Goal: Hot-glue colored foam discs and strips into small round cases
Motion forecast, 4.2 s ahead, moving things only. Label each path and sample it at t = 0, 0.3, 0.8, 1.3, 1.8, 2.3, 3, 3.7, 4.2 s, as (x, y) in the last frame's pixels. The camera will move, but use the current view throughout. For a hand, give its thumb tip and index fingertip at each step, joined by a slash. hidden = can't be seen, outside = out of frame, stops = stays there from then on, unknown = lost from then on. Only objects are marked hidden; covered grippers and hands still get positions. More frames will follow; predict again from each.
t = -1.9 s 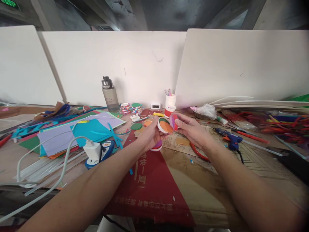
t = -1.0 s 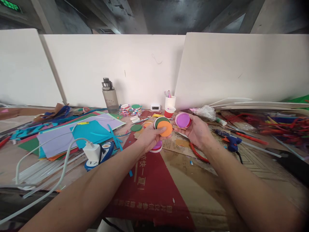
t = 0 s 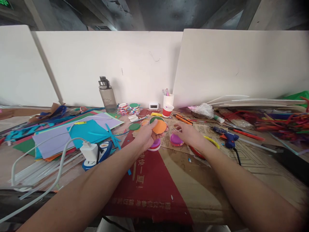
orange and lavender foam disc: (159, 127) (163, 125) (170, 120) (166, 123) (166, 124) (166, 125) (168, 128) (166, 130) (170, 126)
green foam disc: (154, 120) (159, 119) (163, 120) hidden hidden hidden (158, 118) (164, 119) (161, 118)
purple round case with white rim: (155, 122) (157, 121) (160, 119) (167, 124) (167, 125) (167, 126) (157, 119) (164, 116) (160, 116)
left hand: (158, 119)/(162, 122) (158, 116)/(166, 118) (163, 117)/(165, 114) (171, 129)/(168, 114) (172, 130)/(169, 115) (170, 128)/(168, 116) (151, 109)/(160, 115) (161, 115)/(164, 117) (157, 111)/(163, 114)
right hand: (173, 131)/(172, 128) (164, 129)/(166, 117) (170, 120)/(167, 121) unknown

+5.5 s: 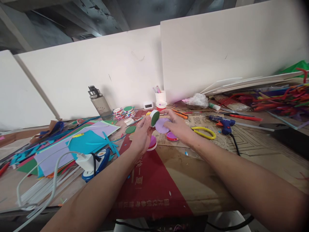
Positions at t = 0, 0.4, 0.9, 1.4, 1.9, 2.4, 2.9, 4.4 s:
orange and lavender foam disc: (163, 126) (165, 124) (167, 125) (170, 127) (170, 127) (170, 123) (179, 124) (180, 143)
green foam disc: (155, 119) (156, 120) (157, 121) (157, 122) (157, 122) (155, 120) (164, 122) (153, 122)
purple round case with white rim: (154, 117) (154, 118) (156, 119) (156, 119) (156, 121) (154, 127) (169, 143) (165, 146)
left hand: (151, 116)/(155, 117) (149, 115)/(156, 115) (152, 117)/(158, 117) (151, 116)/(159, 118) (153, 117)/(161, 120) (148, 115)/(154, 119) (170, 132)/(165, 142) (156, 119)/(156, 121)
right hand: (164, 125)/(159, 115) (167, 123)/(163, 117) (161, 120)/(164, 119) (164, 121)/(165, 123) (164, 122)/(165, 123) (167, 120)/(166, 122) (175, 120)/(174, 122) (169, 125)/(169, 128)

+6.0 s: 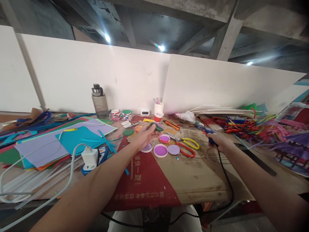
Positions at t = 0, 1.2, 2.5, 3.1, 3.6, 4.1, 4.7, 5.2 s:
blue hot glue gun: (208, 132) (176, 128) (176, 130) (177, 131) (177, 130) stops
right hand: (204, 134)/(208, 134) (172, 137)/(171, 136) (173, 138)/(172, 139) (173, 139)/(173, 142) (174, 138)/(174, 142) (173, 139)/(173, 140) (173, 139)/(170, 137) (175, 137)/(172, 134)

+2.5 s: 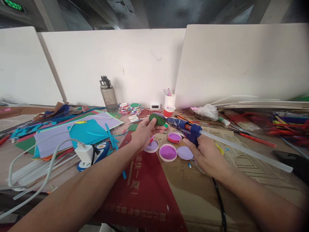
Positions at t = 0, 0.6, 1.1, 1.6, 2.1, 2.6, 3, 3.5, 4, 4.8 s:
green foam disc: (157, 119) (162, 123) (157, 119) (162, 123) (159, 121) (157, 120) (160, 121) (161, 126) (161, 126) (175, 138)
blue hot glue gun: (188, 130) (189, 130) (190, 130) (190, 130) (190, 128) (192, 127) (202, 118) (227, 121) (227, 133) (229, 137)
left hand: (159, 117)/(158, 120) (164, 123)/(163, 125) (160, 118)/(159, 120) (164, 123)/(163, 125) (161, 121)/(161, 122) (158, 118)/(158, 122) (163, 123)/(162, 123) (166, 128)/(163, 123) (166, 126)/(164, 122) (180, 137)/(177, 137)
right hand: (184, 139)/(183, 139) (183, 140)/(184, 143) (185, 139)/(186, 143) (184, 140)/(184, 141) (184, 140)/(180, 136) (186, 138)/(182, 133) (193, 129)/(193, 126) (215, 120)/(222, 123) (225, 134)/(229, 138) (179, 138)/(181, 140)

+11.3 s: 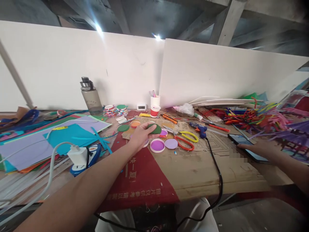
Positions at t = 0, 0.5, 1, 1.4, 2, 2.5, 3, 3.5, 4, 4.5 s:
orange and lavender foam disc: (171, 144) (171, 144) (171, 144) (169, 138) (163, 129) (163, 127) (164, 127) (172, 119) (168, 122) (170, 121)
left hand: (158, 125)/(157, 126) (157, 123)/(156, 125) (160, 128)/(156, 127) (157, 126)/(154, 126) (164, 130)/(160, 127) (160, 129)/(160, 126) (159, 126)/(158, 123) (159, 126)/(158, 124) (158, 130)/(161, 131) (157, 127)/(157, 126)

